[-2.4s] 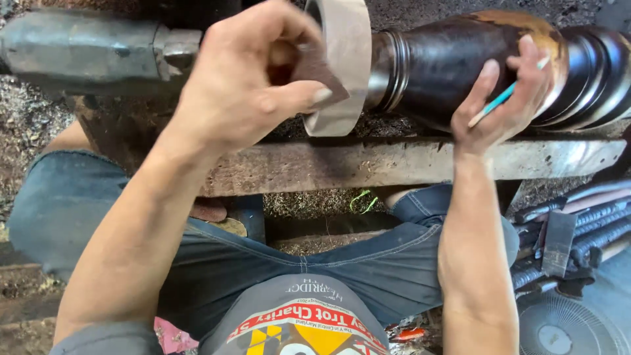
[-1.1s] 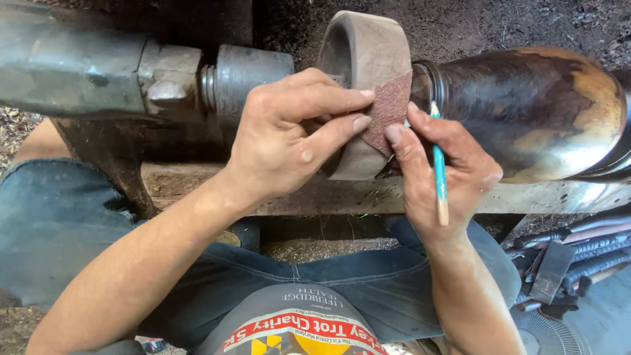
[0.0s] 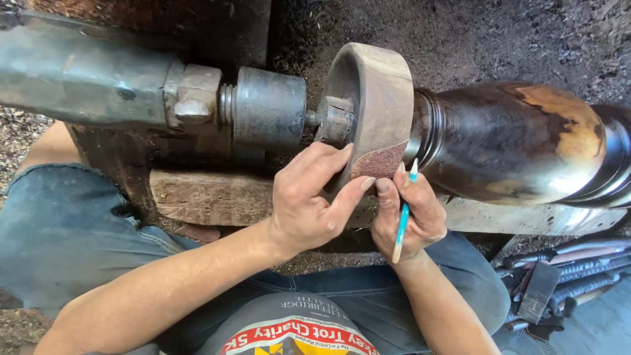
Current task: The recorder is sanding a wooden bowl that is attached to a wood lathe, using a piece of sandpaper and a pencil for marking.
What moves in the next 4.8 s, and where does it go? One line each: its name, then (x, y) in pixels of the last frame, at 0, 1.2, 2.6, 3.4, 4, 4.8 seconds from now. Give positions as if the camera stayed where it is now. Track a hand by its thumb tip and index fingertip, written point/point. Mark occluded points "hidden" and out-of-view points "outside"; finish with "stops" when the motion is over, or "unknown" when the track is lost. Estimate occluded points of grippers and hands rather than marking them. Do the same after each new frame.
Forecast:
turquoise pencil: (404, 213) (373, 240) (483, 203) (425, 178) (420, 179) (461, 163)
left hand: (366, 182)/(354, 148) (372, 164)/(341, 158) (371, 170)/(347, 159) (363, 171)/(345, 157) (361, 170)/(344, 157) (368, 169)/(347, 158)
right hand: (386, 177)/(394, 174) (352, 211)/(367, 207) (459, 184)/(472, 172) (378, 163)/(392, 168) (373, 160)/(387, 165) (406, 151)/(417, 164)

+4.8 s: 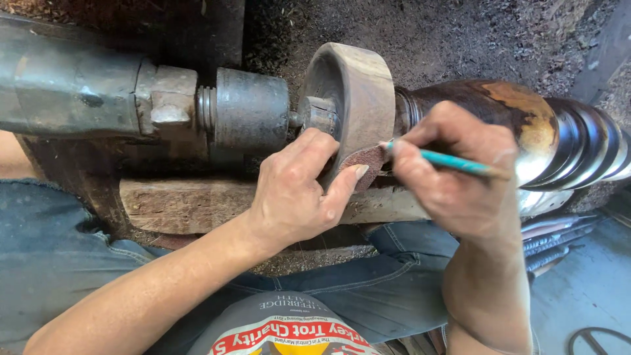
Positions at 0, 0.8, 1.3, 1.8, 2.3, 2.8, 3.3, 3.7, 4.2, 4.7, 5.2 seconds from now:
reddish-brown sandpaper piece: (365, 166) (258, 87) (343, 161) (363, 151) (361, 154) (361, 158) (364, 155) (361, 155) (361, 157) (361, 156) (367, 161)
turquoise pencil: (446, 161) (474, 118) (495, 176) (430, 176) (430, 180) (429, 181) (431, 176) (425, 175) (426, 176) (425, 175) (480, 191)
dark turned wooden vase with pale rim: (463, 123) (452, 134) (469, 143) stops
left hand: (356, 169)/(335, 159) (264, 98)/(241, 91) (338, 169)/(337, 144) (353, 174)/(348, 148) (346, 176)/(348, 156) (342, 177)/(350, 158) (341, 178)/(372, 156) (343, 178)/(370, 154) (344, 178)/(368, 155) stops
right hand: (393, 151)/(405, 163) (447, 104)/(459, 99) (461, 138)/(479, 129) (373, 163)/(390, 151) (379, 167)/(392, 147) (379, 169)/(391, 151) (382, 167)/(394, 153) (382, 163)/(385, 150) (381, 162)/(386, 155) (381, 161)/(387, 152) (476, 142)/(442, 135)

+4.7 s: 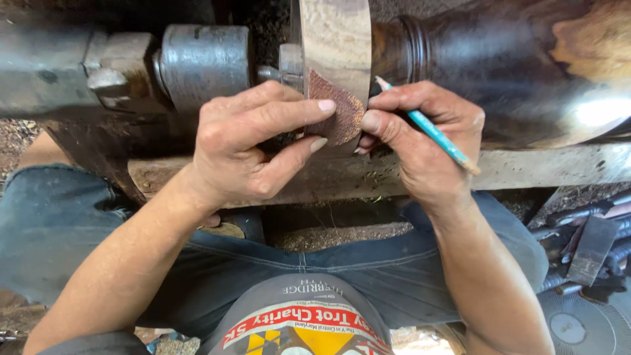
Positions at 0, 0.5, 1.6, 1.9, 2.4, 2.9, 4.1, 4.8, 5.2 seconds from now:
reddish-brown sandpaper piece: (335, 108) (334, 112) (333, 107) (333, 107) (332, 105) (337, 105) (335, 106) (221, 34) (337, 93)
turquoise pencil: (428, 126) (486, 134) (436, 146) (425, 147) (419, 199) (392, 191) (441, 174) (545, 82) (496, 142)
left hand: (315, 137)/(324, 101) (312, 138)/(323, 105) (316, 139)/(323, 108) (316, 138)/(324, 107) (316, 135)/(321, 104) (321, 135)/(323, 105) (318, 135)/(325, 103) (157, 39)/(159, 23) (353, 104)/(383, 59)
right hand: (368, 114)/(375, 102) (474, 59)/(426, 60) (381, 111)/(408, 126) (377, 111)/(406, 124) (397, 160)/(409, 159) (354, 167)/(369, 167) (402, 149)/(417, 150) (507, 58)/(526, 35) (447, 104)/(481, 77)

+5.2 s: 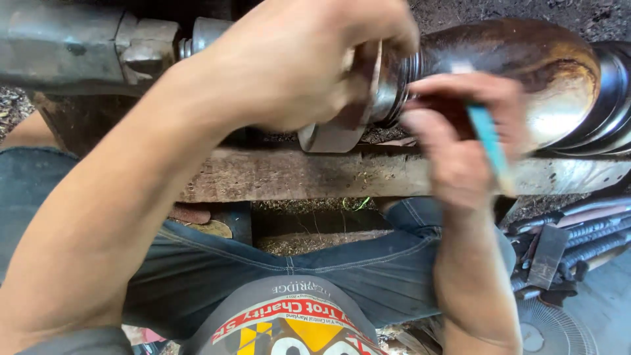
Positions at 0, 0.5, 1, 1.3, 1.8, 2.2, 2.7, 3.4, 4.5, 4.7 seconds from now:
reddish-brown sandpaper piece: (360, 84) (355, 93) (360, 95) (360, 97) (356, 96) (361, 94) (362, 94) (361, 91) (363, 95) (362, 98)
turquoise pencil: (485, 133) (436, 122) (437, 130) (437, 131) (435, 132) (434, 133) (366, 187) (358, 185) (417, 192) (499, 156)
left hand: (372, 95)/(402, 57) (322, 106)/(319, 77) (333, 103)/(332, 86) (332, 104)/(336, 83) (336, 104)/(333, 79) (345, 95)/(328, 98) (345, 94)/(319, 104) (342, 93)/(313, 105) (344, 94)/(317, 103) (345, 99)/(325, 104)
right hand: (446, 102)/(474, 80) (369, 109)/(385, 94) (374, 113)/(388, 103) (371, 115)/(387, 104) (371, 116)/(387, 105) (370, 119)/(389, 109) (352, 155)/(375, 132) (329, 141)/(344, 144) (374, 157)/(388, 163) (462, 123)/(487, 115)

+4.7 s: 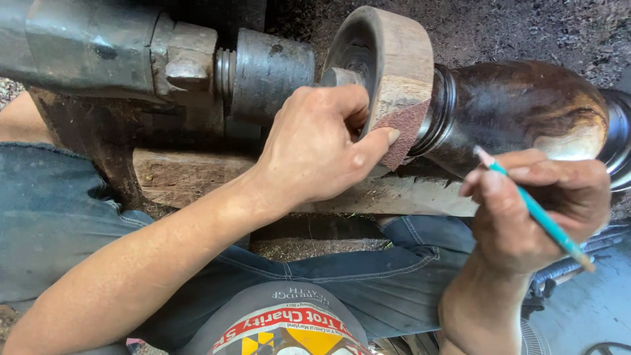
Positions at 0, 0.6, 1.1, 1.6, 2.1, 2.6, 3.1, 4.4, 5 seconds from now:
reddish-brown sandpaper piece: (402, 133) (391, 150) (386, 148) (386, 152) (387, 154) (383, 151) (312, 46) (394, 125) (390, 127)
turquoise pencil: (534, 209) (437, 203) (425, 191) (467, 177) (475, 173) (450, 182) (575, 93) (454, 145) (452, 147)
dark turned wooden vase with pale rim: (501, 122) (501, 122) (501, 122) (501, 122) (501, 122) (501, 122) (503, 120) (518, 120) (518, 120)
left hand: (386, 134)/(361, 133) (375, 162)/(349, 148) (369, 162)/(350, 147) (375, 165)/(348, 151) (375, 164)/(346, 152) (374, 164)/(345, 152) (298, 69)/(309, 69) (378, 136)/(372, 115) (378, 144)/(376, 119)
right hand: (499, 171)/(525, 167) (411, 173)/(422, 166) (390, 166)/(403, 161) (426, 149)/(442, 154) (432, 145)/(446, 153) (416, 148)/(429, 155) (588, 73)/(565, 64) (405, 141)/(423, 122) (402, 139)/(418, 127)

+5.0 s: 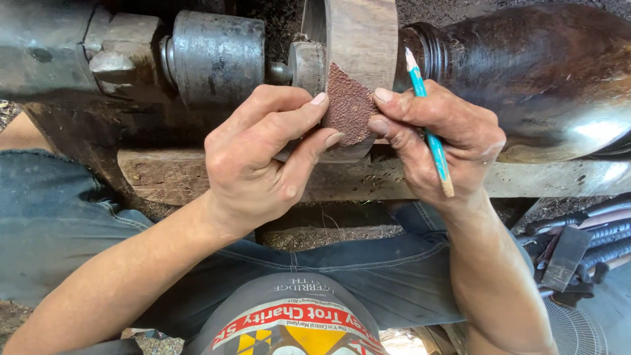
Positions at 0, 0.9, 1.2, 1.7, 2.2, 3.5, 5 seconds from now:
turquoise pencil: (429, 122) (434, 119) (435, 118) (435, 114) (492, 169) (483, 173) (444, 170)
left hand: (336, 127)/(322, 98) (336, 129)/(322, 106) (336, 127)/(325, 107) (336, 124)/(325, 107) (349, 124)/(323, 93) (347, 126)/(353, 95) (343, 131)/(347, 101)
right hand: (371, 118)/(384, 102) (377, 118)/(387, 98) (379, 118)/(391, 100) (377, 114)/(390, 95) (427, 159)/(444, 138) (448, 139)/(451, 139) (406, 134)/(426, 140)

